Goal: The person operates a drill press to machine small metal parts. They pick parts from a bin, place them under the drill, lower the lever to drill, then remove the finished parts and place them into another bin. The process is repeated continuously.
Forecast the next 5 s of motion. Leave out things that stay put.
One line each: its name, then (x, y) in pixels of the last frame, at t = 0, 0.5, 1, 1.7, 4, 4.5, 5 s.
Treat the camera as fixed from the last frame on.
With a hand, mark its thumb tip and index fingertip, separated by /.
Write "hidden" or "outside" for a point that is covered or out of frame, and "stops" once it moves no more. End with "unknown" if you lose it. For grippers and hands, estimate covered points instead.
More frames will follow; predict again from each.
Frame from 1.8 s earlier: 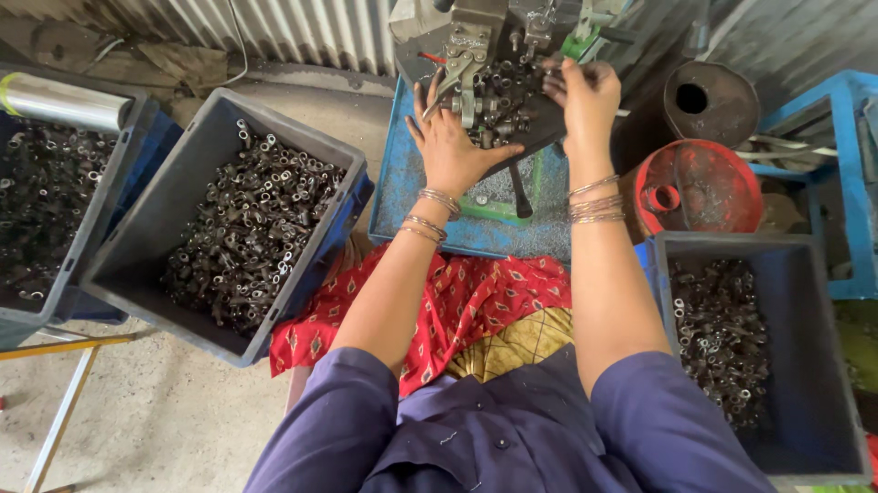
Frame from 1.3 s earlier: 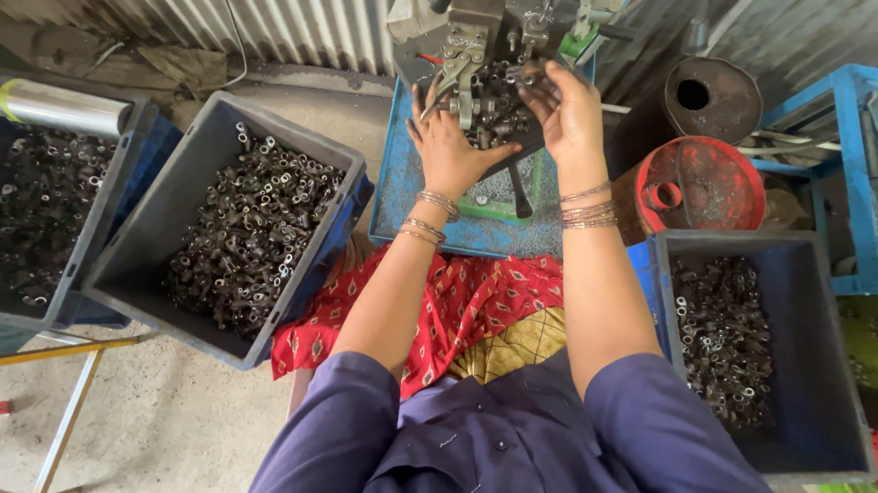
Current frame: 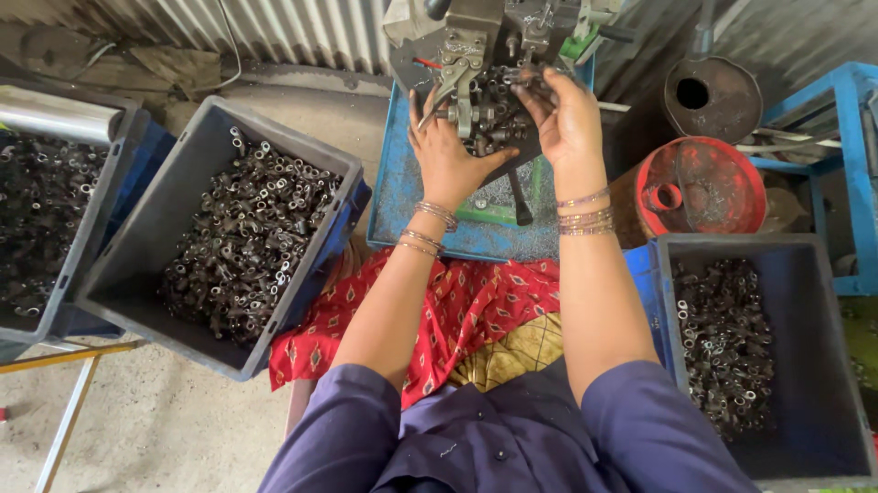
metal toggle clamp: (458, 85) (458, 85) (458, 85) (490, 79) stops
drill press feed lever: (704, 25) (704, 25) (704, 25) (704, 25) hidden outside outside
small dark metal part: (521, 77) (522, 51) (526, 55) hidden hidden hidden hidden
left hand: (515, 153)/(446, 91) (512, 148)/(442, 90) (444, 165)/(422, 137) outside (466, 1)/outside outside/(432, 29) outside/(432, 33)
right hand: (551, 67)/(540, 65) (539, 41)/(536, 35) (607, 187)/(601, 182) (600, 230)/(593, 223) unknown

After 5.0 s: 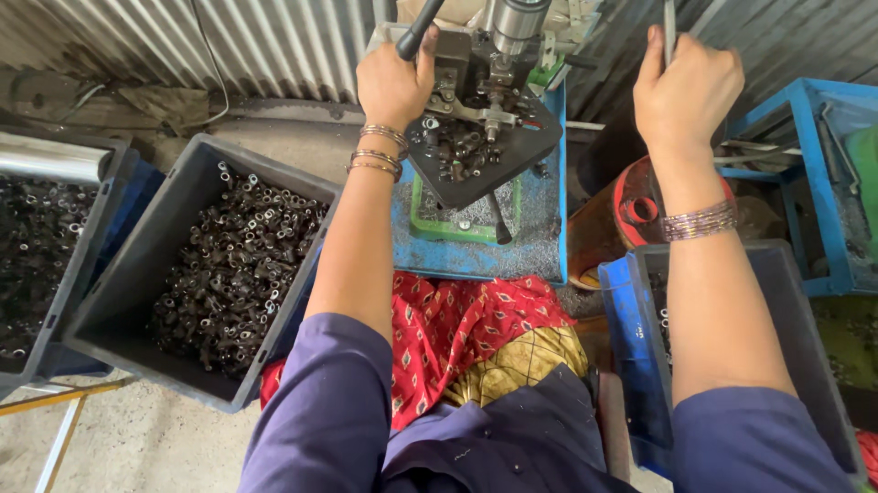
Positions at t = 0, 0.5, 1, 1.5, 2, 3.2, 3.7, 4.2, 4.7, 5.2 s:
metal toggle clamp: (468, 112) (470, 111) (469, 113) (470, 112) (469, 111) (469, 110) (427, 110) stops
drill press feed lever: (669, 30) (668, 33) (665, 40) (661, 37) (656, 37) (651, 30) (719, 22) (714, 23) (712, 40) (714, 42)
small dark metal part: hidden hidden hidden hidden hidden hidden (493, 89) (492, 102) (637, 219) hidden
left hand: (437, 28)/(408, 70) (442, 30)/(408, 73) (439, 30)/(412, 71) (439, 30)/(413, 69) (435, 28)/(408, 72) (430, 31)/(403, 48) (475, 96)/(479, 79) (487, 101)/(482, 84) (635, 240)/(636, 190) (497, 169)/(504, 157)
right hand: (662, 39)/(668, 70) (666, 36)/(670, 63) (664, 41)/(668, 44) (657, 37)/(664, 41) (649, 35)/(661, 35) (644, 13)/(656, 20) (709, 26)/(731, 42) (703, 21)/(723, 31) stops

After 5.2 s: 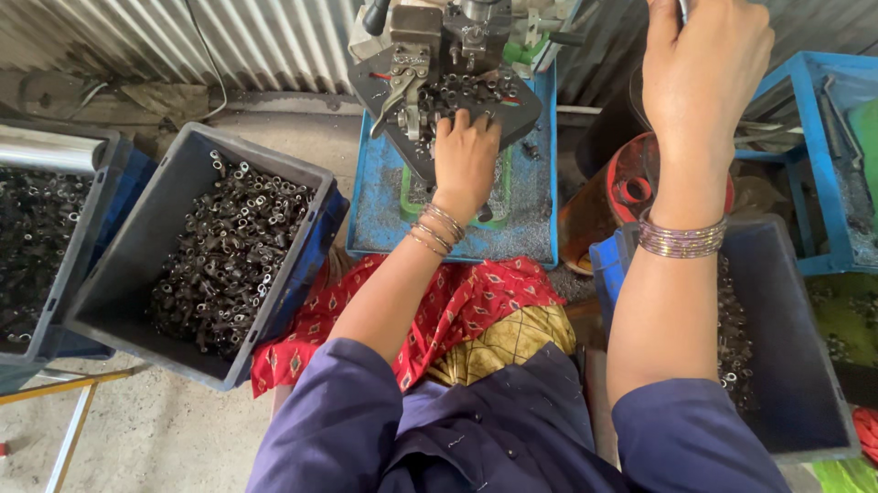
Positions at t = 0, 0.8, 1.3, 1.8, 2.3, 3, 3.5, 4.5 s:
metal toggle clamp: (405, 93) (405, 93) (405, 93) (446, 89) stops
drill press feed lever: (683, 10) outside outside outside (640, 1) (639, 12) stops
small dark metal part: (466, 115) (463, 75) (466, 78) hidden hidden hidden hidden hidden
left hand: (481, 151)/(488, 139) (480, 70)/(466, 57) (481, 63)/(476, 54) (402, 20)/(377, 3) (419, 18)/(399, 22) (418, 20)/(406, 7) (417, 17)/(405, 21) (414, 16)/(402, 19)
right hand: outside outside/(685, 13) outside/(679, 17) outside/(685, 26) (628, 17)/(643, 38) (628, 11)/(644, 22) (630, 15)/outside (623, 9)/outside

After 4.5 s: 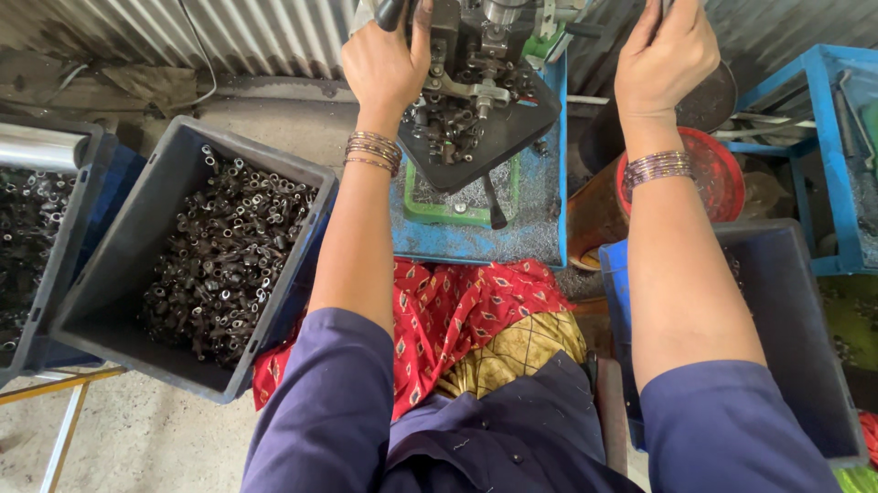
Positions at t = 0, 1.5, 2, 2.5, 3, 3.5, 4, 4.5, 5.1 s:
metal toggle clamp: (461, 90) (438, 94) (416, 88) stops
drill press feed lever: (667, 7) outside outside (695, 7) (702, 17) (709, 27) (713, 19) outside outside
small dark metal part: hidden hidden (477, 57) (493, 123) (632, 225) hidden hidden hidden hidden
small dark metal part: hidden hidden hidden hidden hidden (456, 131) (483, 119) (471, 72) (486, 61)
left hand: (427, 4)/(411, 6) (410, 41)/(375, 37) (464, 43)/(464, 33) (503, 134)/(482, 100) (630, 244)/(633, 192) (485, 163)/(470, 127) (494, 149)/(502, 125) (478, 62)/(471, 52) (484, 89)/(484, 70)
right hand: (656, 2)/outside (666, 2)/(686, 23) outside/(706, 23) outside/(704, 6) (694, 12)/(705, 31) (703, 10)/(710, 32) (703, 7)/(711, 18) (695, 5)/(709, 32) (696, 5)/(708, 33)

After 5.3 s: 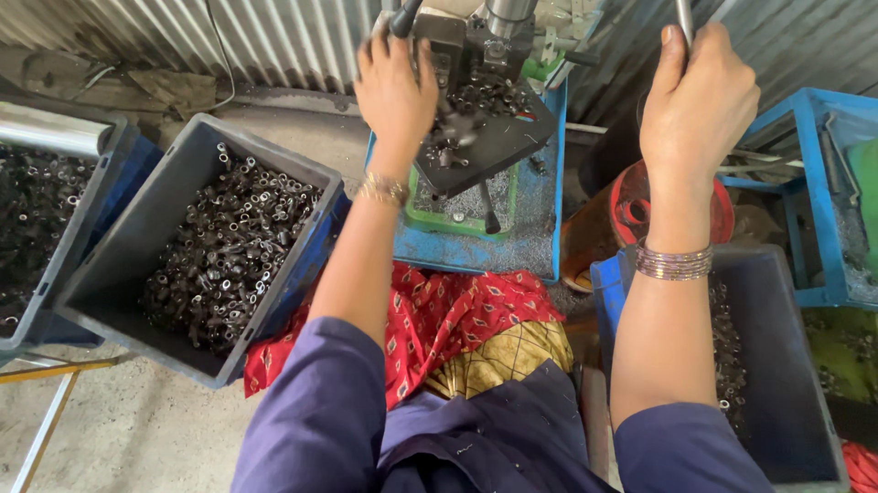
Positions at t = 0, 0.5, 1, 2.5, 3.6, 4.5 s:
metal toggle clamp: (447, 115) (463, 104) (465, 105) (464, 103) (466, 104) (445, 113)
drill press feed lever: (685, 19) (670, 30) (662, 33) (656, 34) (655, 38) (653, 21)
left hand: (429, 45)/(406, 29) (448, 27)/(424, 17) (438, 23)/(426, 23) (433, 23)/(428, 22) (434, 28)/(428, 33) (416, 53)/(391, 37)
right hand: (678, 38)/(689, 66) (661, 45)/(671, 69) (652, 39)/(665, 55) (645, 31)/(671, 12) (647, 39)/(666, 18) (641, 32)/(658, 48)

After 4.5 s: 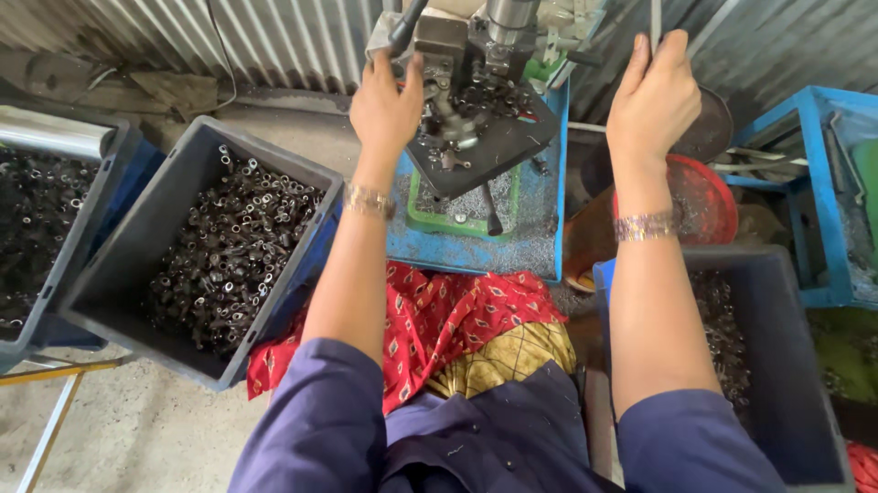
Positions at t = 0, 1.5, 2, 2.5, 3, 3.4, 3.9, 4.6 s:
metal toggle clamp: (446, 115) (421, 102) (421, 102) (421, 102) (421, 102) (421, 102) (464, 105) (466, 107)
drill press feed lever: (656, 23) (672, 56) (681, 62) (681, 57) (679, 40) (681, 43) (678, 25) (663, 40)
small dark metal part: hidden (448, 157) (448, 163) (504, 148) (474, 89) (486, 85) hidden hidden
left hand: (417, 55)/(392, 39) (583, 243)/(592, 202) (463, 174)/(443, 151) (501, 158)/(494, 139) (476, 75)/(466, 68) (485, 92)/(478, 71) (444, 36)/(419, 10) (443, 37)/(424, 21)
right hand: (643, 34)/(660, 50) (667, 41)/(677, 61) (675, 43)/(684, 62) (676, 43)/(683, 53) (670, 36)/(681, 34) (671, 42)/(683, 40) (670, 46)/(683, 75) (651, 49)/(666, 59)

